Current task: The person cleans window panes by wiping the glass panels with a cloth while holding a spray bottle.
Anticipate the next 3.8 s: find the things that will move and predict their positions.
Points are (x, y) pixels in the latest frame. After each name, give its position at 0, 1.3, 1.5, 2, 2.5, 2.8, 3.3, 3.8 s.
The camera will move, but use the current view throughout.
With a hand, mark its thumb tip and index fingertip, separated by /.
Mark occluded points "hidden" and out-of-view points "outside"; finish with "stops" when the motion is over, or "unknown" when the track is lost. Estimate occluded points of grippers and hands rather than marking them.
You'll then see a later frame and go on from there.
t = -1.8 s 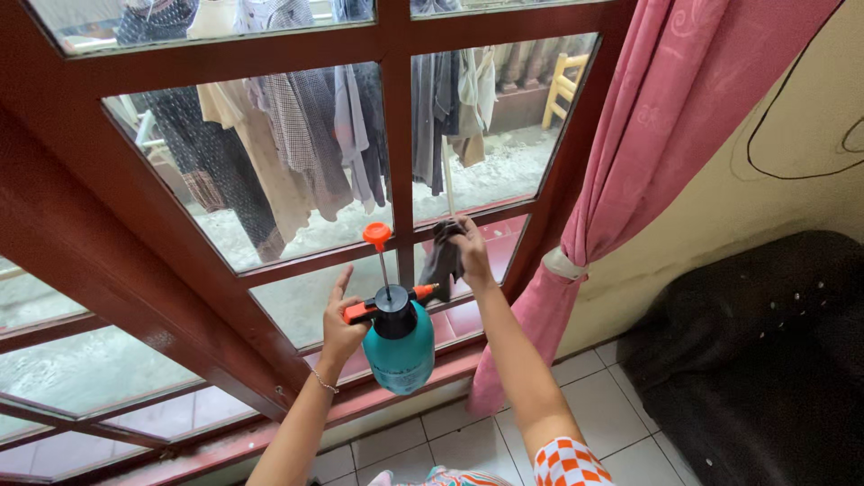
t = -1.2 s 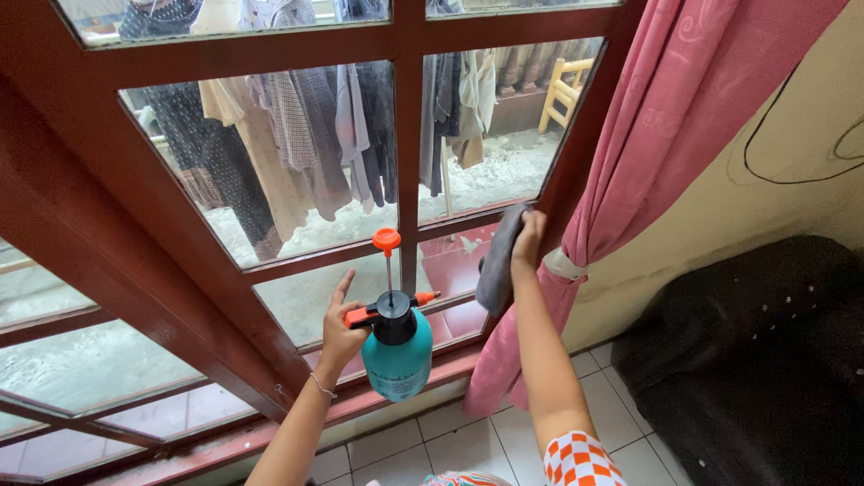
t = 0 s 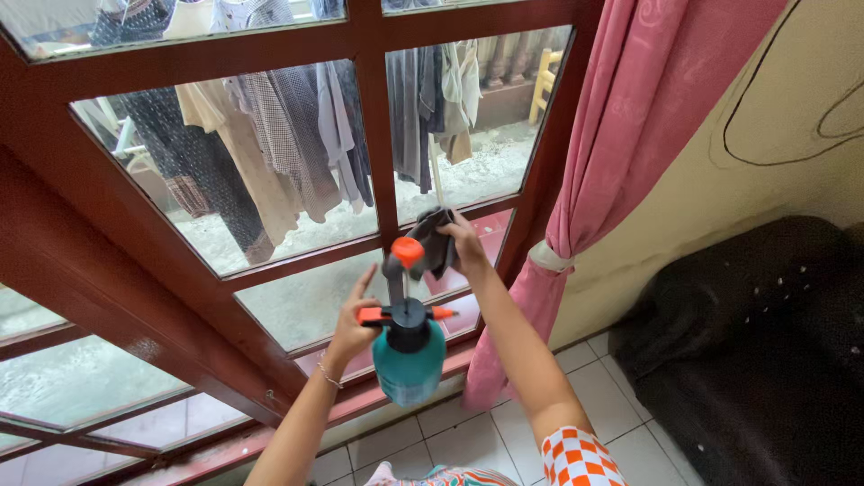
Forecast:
teal pump spray bottle: (409, 355) (408, 383) (383, 370) (363, 354) (370, 356) (381, 348) stops
dark grey cloth: (427, 243) (445, 238) (499, 192) (426, 230) (447, 235) (457, 183) (427, 161) (449, 139)
left hand: (378, 325)/(380, 318) (392, 345)/(394, 339) (365, 339)/(368, 330) (331, 332)/(336, 321) (339, 335)/(344, 322) (350, 330)/(353, 317) stops
right hand: (440, 229)/(431, 212) (449, 239)/(449, 220) (489, 207)/(494, 187) (435, 237)/(426, 218) (456, 229)/(450, 209) (461, 184)/(458, 168) (435, 158)/(438, 143) (465, 128)/(471, 123)

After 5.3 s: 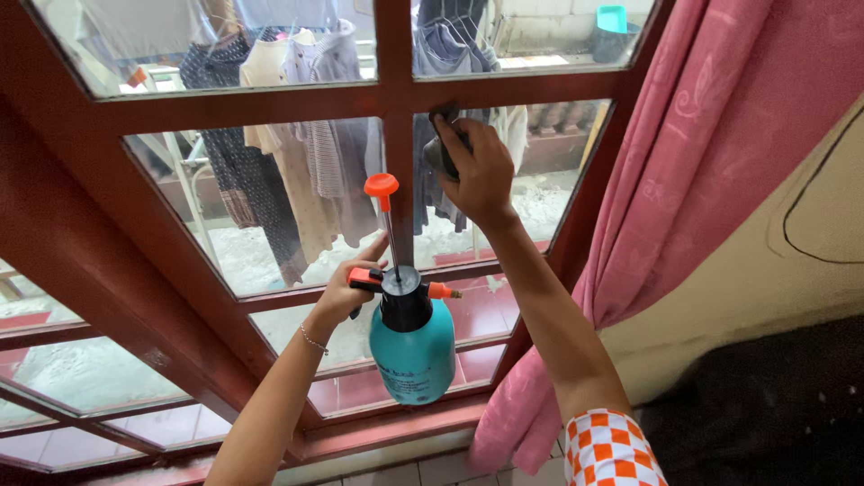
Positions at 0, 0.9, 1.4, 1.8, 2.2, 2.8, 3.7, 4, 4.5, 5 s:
teal pump spray bottle: (410, 340) (393, 337) (397, 340) (407, 338) (401, 338) (401, 337) (411, 340) stops
dark grey cloth: (441, 146) (417, 181) (462, 140) (427, 145) (528, 135) (534, 134) (579, 132) (574, 163) (571, 175) (540, 259)
left hand: (372, 295)/(388, 274) (367, 291)/(377, 274) (367, 296)/(382, 280) (374, 295)/(390, 285) (375, 296)/(386, 287) (381, 293)/(383, 289) (382, 299)/(393, 288) (381, 299)/(396, 288) (384, 299)/(396, 289) (382, 305)/(393, 298)
right hand: (442, 168)/(441, 118) (411, 185)/(415, 150) (456, 151)/(460, 114) (418, 152)/(424, 129) (513, 144)/(532, 113) (521, 144)/(540, 114) (554, 142)/(598, 112) (555, 169)/(600, 150) (548, 190)/(585, 166) (528, 261)/(549, 247)

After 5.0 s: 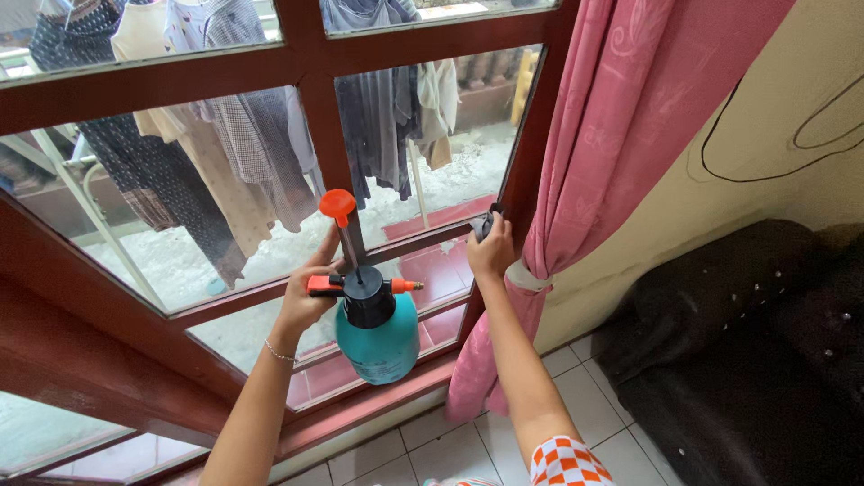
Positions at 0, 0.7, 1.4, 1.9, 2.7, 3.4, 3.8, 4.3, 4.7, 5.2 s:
teal pump spray bottle: (375, 329) (364, 368) (357, 366) (358, 361) (365, 358) (365, 358) (372, 348) (373, 359) (383, 346) (379, 353)
dark grey cloth: (486, 224) (395, 246) (369, 260) (396, 252) (396, 255) (409, 253) (446, 235) (433, 244) (484, 223) (434, 240)
left hand: (333, 295)/(343, 286) (329, 338)/(344, 320) (323, 344)/(332, 326) (324, 343)/(330, 328) (334, 336)/(339, 326) (332, 338)/(337, 328) (341, 333)/(343, 324) (339, 342)/(341, 332) (351, 330)/(355, 317) (346, 335)/(348, 327)
right hand: (475, 227)/(494, 211) (398, 254)/(394, 231) (370, 268)/(369, 254) (391, 250)/(393, 239) (396, 261)/(397, 246) (407, 252)/(412, 243) (446, 231)/(450, 226) (429, 248)/(435, 233) (477, 227)/(488, 213) (429, 241)/(437, 226)

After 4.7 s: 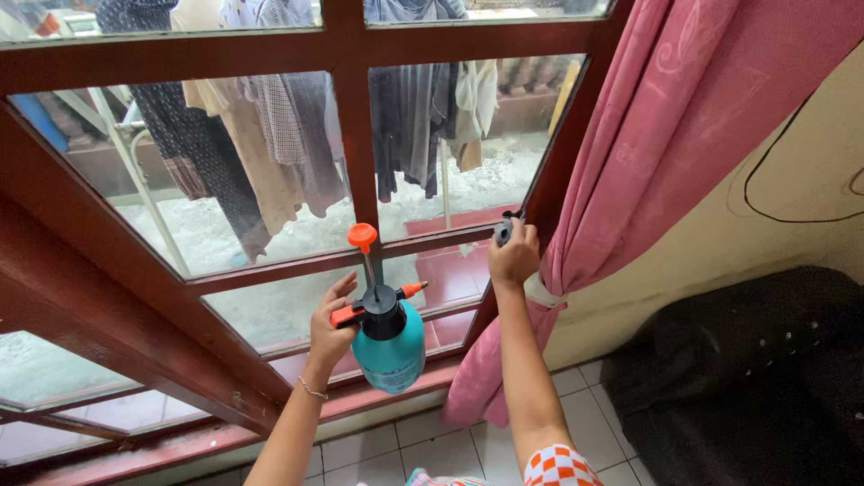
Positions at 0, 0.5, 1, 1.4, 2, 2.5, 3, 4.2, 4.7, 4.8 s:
teal pump spray bottle: (387, 340) (383, 347) (370, 345) (359, 352) (342, 355) (332, 360) (294, 372) (248, 384) (223, 410) (218, 414)
dark grey cloth: (505, 228) (452, 240) (474, 232) (416, 248) (437, 235) (383, 248) (373, 269) (309, 274) (237, 284) (265, 275)
left hand: (357, 320)/(363, 308) (352, 325)/(355, 317) (339, 328)/(340, 319) (325, 337)/(327, 330) (310, 342)/(310, 324) (297, 348)/(297, 332) (268, 351)/(264, 340) (217, 370)/(213, 364) (188, 397)/(190, 384) (183, 400)/(184, 391)
right hand: (497, 232)/(511, 218) (446, 240)/(456, 226) (463, 235)/(469, 227) (414, 249)/(421, 238) (432, 236)/(438, 231) (376, 248)/(384, 242) (367, 269)/(369, 255) (308, 274)/(310, 265) (237, 293)/(233, 276) (261, 286)/(260, 271)

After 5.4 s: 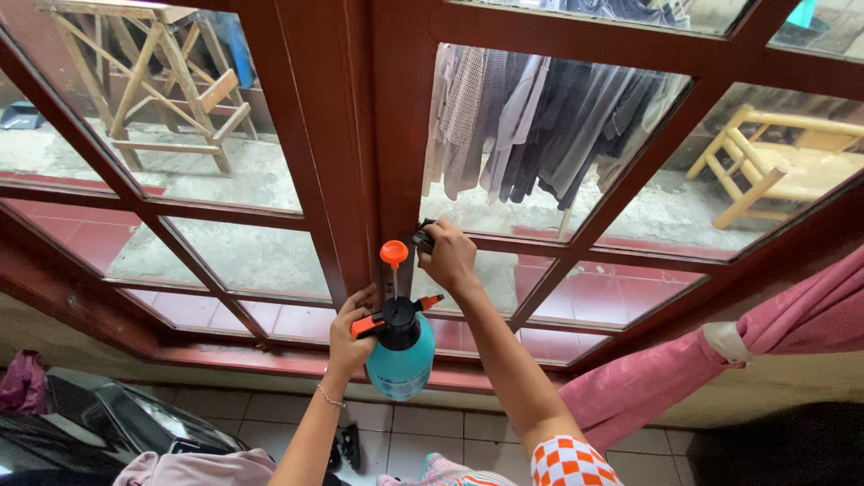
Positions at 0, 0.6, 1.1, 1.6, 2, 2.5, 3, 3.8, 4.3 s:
teal pump spray bottle: (400, 351) (415, 345) (414, 350) (407, 348) (399, 346) (394, 350) (385, 346) (377, 350) (375, 354)
dark grey cloth: (424, 238) (516, 248) (529, 250) (430, 234) (433, 184) (422, 239) (382, 177) (398, 183) (390, 238)
left hand: (373, 332)/(371, 327) (390, 325)/(393, 317) (387, 327)/(394, 320) (381, 325)/(387, 313) (374, 325)/(377, 314) (365, 330)/(369, 323) (356, 329)/(361, 315) (349, 331)/(353, 320) (345, 337)/(351, 323)
right hand: (423, 247)/(423, 233) (517, 248)/(521, 241) (526, 255)/(533, 242) (436, 245)/(432, 230) (426, 193)/(436, 158) (420, 250)/(423, 230) (394, 187)/(380, 154) (414, 204)/(404, 183) (400, 258)/(398, 246)

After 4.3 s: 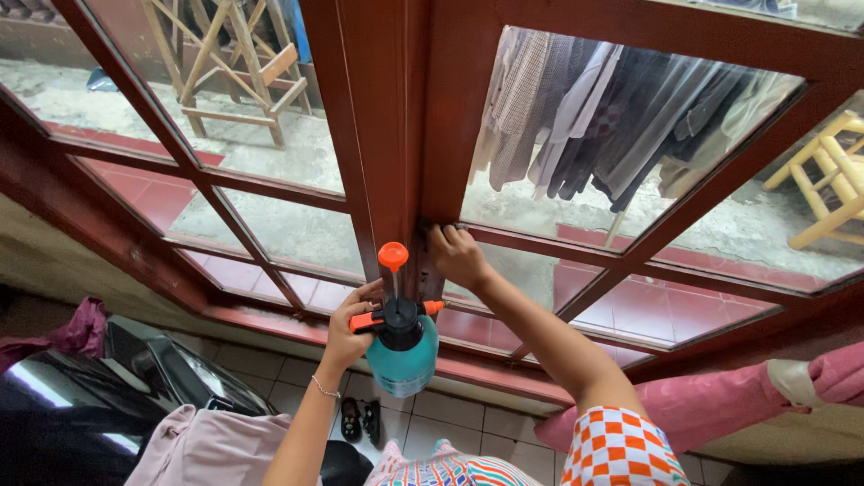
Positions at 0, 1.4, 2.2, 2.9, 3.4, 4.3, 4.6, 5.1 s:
teal pump spray bottle: (402, 348) (405, 353) (400, 354) (400, 353) (398, 350) (420, 347) (423, 348) (433, 347)
dark grey cloth: (428, 231) (437, 281) (438, 249) (453, 260) (446, 299) (500, 321) (486, 315) (490, 317)
left hand: (374, 327)/(381, 314) (378, 331)/(384, 322) (373, 331)/(376, 325) (376, 332)/(380, 318) (373, 333)/(378, 323) (392, 332)/(391, 326) (395, 336)/(397, 328) (405, 332)/(408, 322)
right hand: (437, 252)/(436, 240) (449, 300)/(457, 295) (444, 260)/(439, 244) (448, 272)/(455, 244) (446, 306)/(446, 286) (508, 326)/(505, 315) (491, 319)/(490, 311) (498, 325)/(492, 313)

